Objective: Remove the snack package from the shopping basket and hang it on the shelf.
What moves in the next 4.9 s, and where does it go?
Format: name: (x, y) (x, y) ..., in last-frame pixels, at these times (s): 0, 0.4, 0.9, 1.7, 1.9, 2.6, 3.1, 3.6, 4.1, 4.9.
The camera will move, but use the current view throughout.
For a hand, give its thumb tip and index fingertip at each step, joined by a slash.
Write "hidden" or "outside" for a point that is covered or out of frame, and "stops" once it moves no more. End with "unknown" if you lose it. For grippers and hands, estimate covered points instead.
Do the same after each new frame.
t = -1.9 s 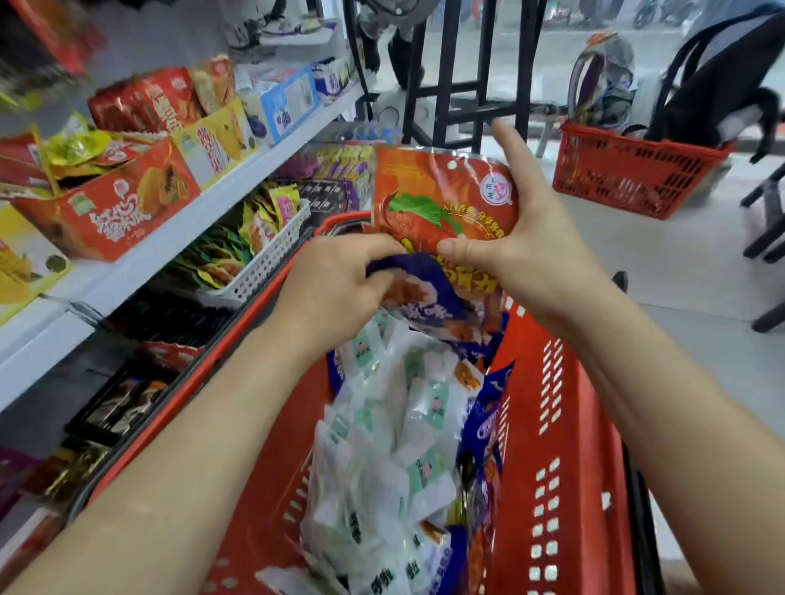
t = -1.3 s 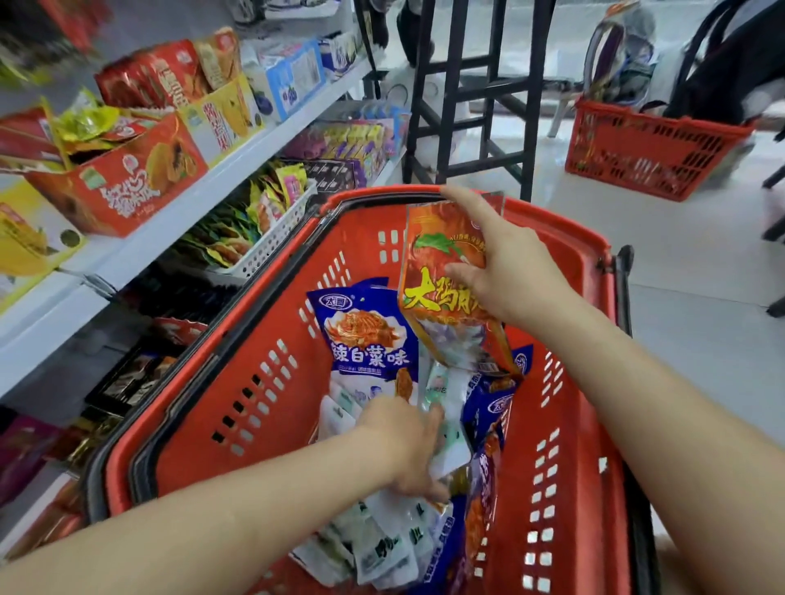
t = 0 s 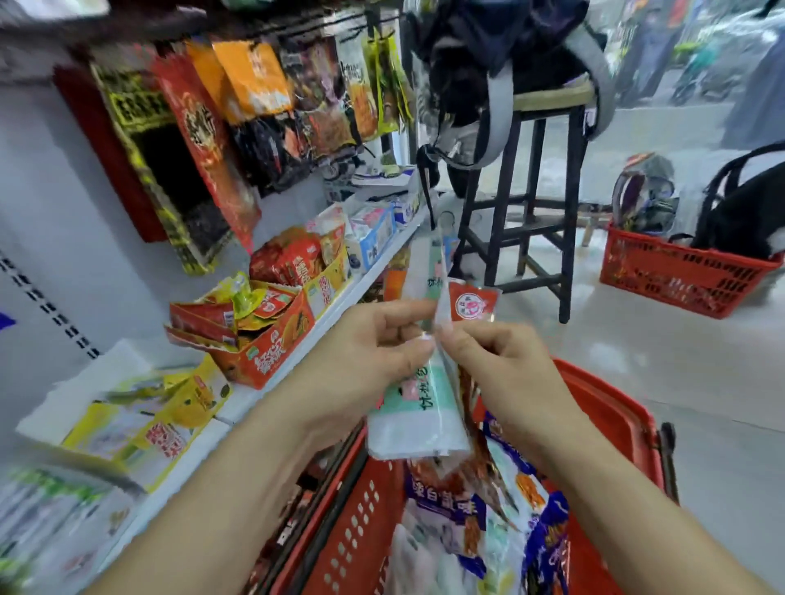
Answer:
orange-red snack pack with yellow border: (476, 368) outside hidden hidden hidden hidden hidden hidden hidden hidden

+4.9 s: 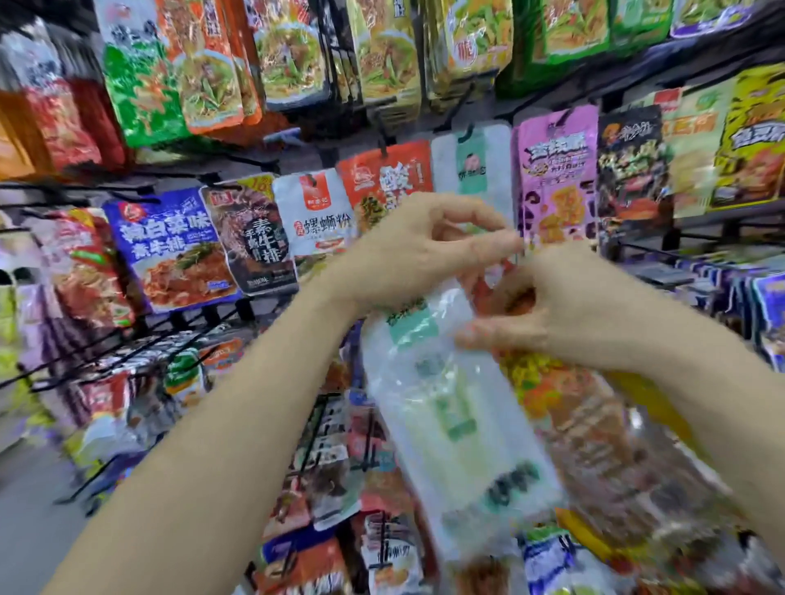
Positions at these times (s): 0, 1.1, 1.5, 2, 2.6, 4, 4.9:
orange-red snack pack with yellow border: (601, 423) (532, 326) (535, 324) (570, 315) (633, 278) (586, 364) (542, 561)
orange-red snack pack with yellow border: hidden (598, 394) (610, 382) (651, 380) hidden (704, 351) (764, 592)
white and mint-green snack pouch: (456, 417) (489, 229) (486, 232) (472, 227) (465, 212) stops
left hand: (507, 241)/(507, 252) (459, 117)/(457, 115) (462, 130)/(450, 115) (453, 173)/(451, 134) (428, 217)/(435, 174) (560, 300)/(534, 269) (543, 479)/(482, 362)
right hand: (455, 337)/(506, 335) (498, 154)/(520, 210) (500, 170)/(518, 215) (515, 202)/(560, 221) (612, 165)/(613, 169) (724, 319)/(650, 257) outside/(783, 509)

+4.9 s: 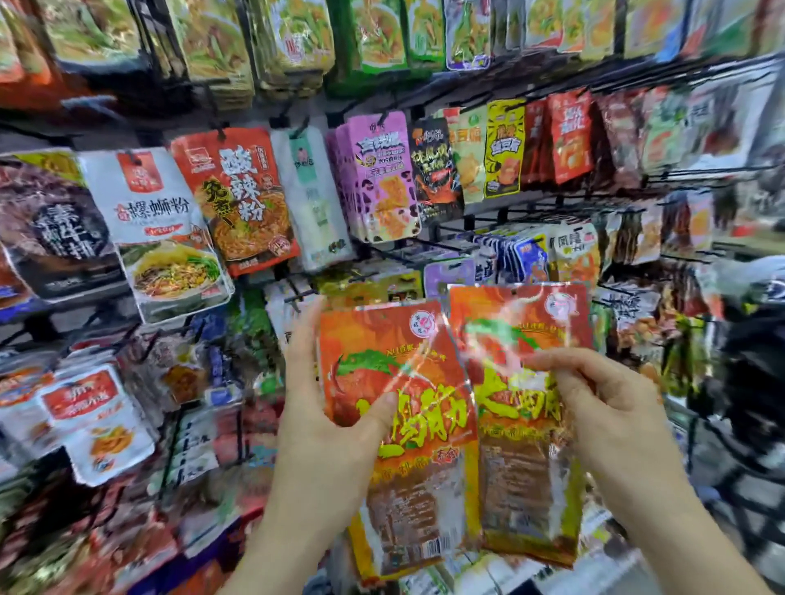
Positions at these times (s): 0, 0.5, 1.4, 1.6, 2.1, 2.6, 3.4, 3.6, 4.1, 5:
orange-red snack pack with yellow border: (402, 436) (607, 435) (652, 452) (610, 467) (572, 536) outside outside outside outside (525, 547)
orange-red snack pack with yellow border: (525, 417) (651, 391) hidden hidden (613, 532) outside outside (550, 586) (534, 542) (543, 522)
left hand: (398, 388)/(341, 297) (610, 495)/(589, 388) (590, 435)/(602, 402) (574, 429)/(570, 421) (540, 510)/(533, 478) (527, 567)/(542, 560) (502, 544)/(497, 526) (491, 539)/(478, 518) (465, 490)/(467, 494) (497, 428)/(496, 428)
right hand: (560, 362)/(527, 364) (570, 454)/(572, 386) (640, 434)/(689, 452) (611, 459)/(615, 468) (611, 511)/(608, 501) (610, 570)/(609, 562) (540, 569)/(533, 558) (517, 546)/(527, 561) (507, 515)/(513, 524) (518, 468)/(532, 489)

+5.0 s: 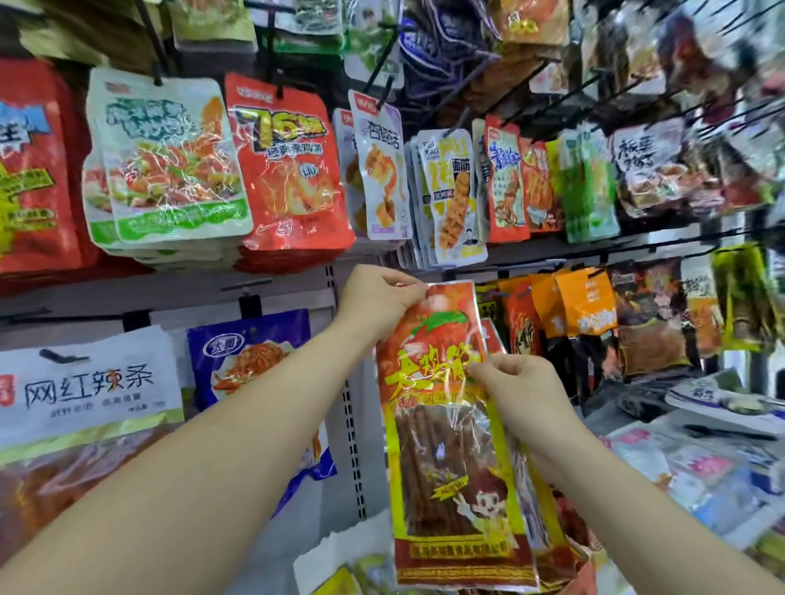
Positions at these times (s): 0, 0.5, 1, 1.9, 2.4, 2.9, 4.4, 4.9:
orange-red snack pack with yellow border: (448, 436) (473, 438) (475, 439) (417, 390) (399, 417) stops
orange-red snack pack with yellow border: (534, 478) (546, 476) (550, 465) (501, 414) (465, 426) (464, 418) (457, 406) (459, 411)
left hand: (424, 285)/(425, 288) (428, 291)/(420, 300) (430, 287)/(422, 291) (390, 301)/(394, 298) (445, 305)/(443, 312) (437, 290)/(432, 292) (425, 297)/(422, 296) (430, 293)/(426, 295)
right hand: (470, 362)/(499, 396) (479, 363)/(508, 389) (488, 363)/(525, 390) (520, 365)/(511, 333) (471, 381)/(459, 344) (470, 366)/(460, 328) (474, 353)/(459, 316) (468, 352)/(457, 319)

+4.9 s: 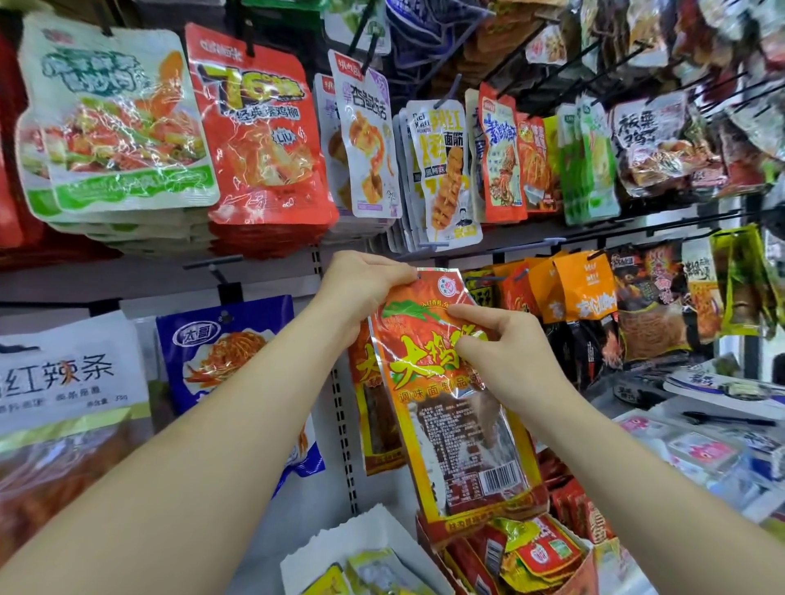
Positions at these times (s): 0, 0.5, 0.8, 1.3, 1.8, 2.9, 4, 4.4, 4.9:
orange-red snack pack with yellow border: (454, 402) (442, 414) (424, 389) (401, 377) (382, 386) stops
left hand: (421, 274)/(417, 277) (409, 284)/(407, 284) (387, 280)/(388, 284) (373, 322)/(349, 296) (465, 423)/(483, 420) outside outside outside outside
right hand: (462, 338)/(450, 303) (457, 356)/(436, 310) (456, 374)/(439, 322) (452, 410)/(438, 347) (580, 513)/(550, 461) outside outside outside outside

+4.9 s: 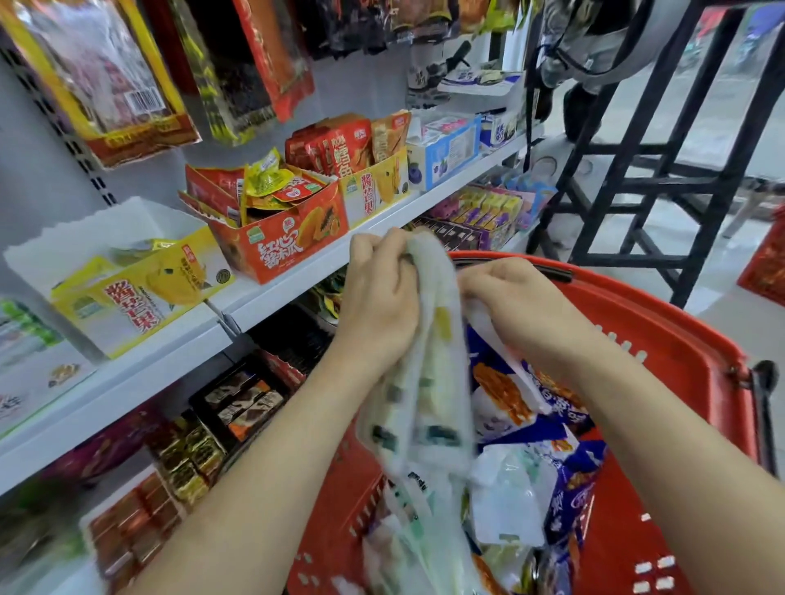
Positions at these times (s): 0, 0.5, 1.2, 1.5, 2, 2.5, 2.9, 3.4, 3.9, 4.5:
blue snack bag: (497, 386) (565, 381) (449, 280) (435, 284) (337, 279) (343, 308) (501, 408) (520, 380) hidden hidden
white and mint-green snack pouch: (399, 380) (448, 338) (397, 352) (326, 314) (306, 349) (257, 391) (374, 413) (371, 280) (145, 125) outside
white and mint-green snack pouch: (442, 356) (509, 313) (502, 280) (495, 291) (416, 265) (505, 233) (545, 255) (444, 229) (237, 140) outside
left hand: (397, 253)/(414, 261) (442, 260)/(417, 231) (386, 279)/(389, 192) (397, 207)/(433, 228) (332, 205)/(329, 155) (359, 275)/(328, 299) (447, 352)/(429, 365) (359, 134)/(360, 93) outside outside
right hand: (447, 276)/(425, 301) (466, 265)/(462, 266) (484, 200)/(488, 232) (474, 209)/(470, 235) (386, 183)/(379, 202) (495, 157)/(486, 161) (517, 182)/(517, 182) (414, 142)/(407, 163) outside outside

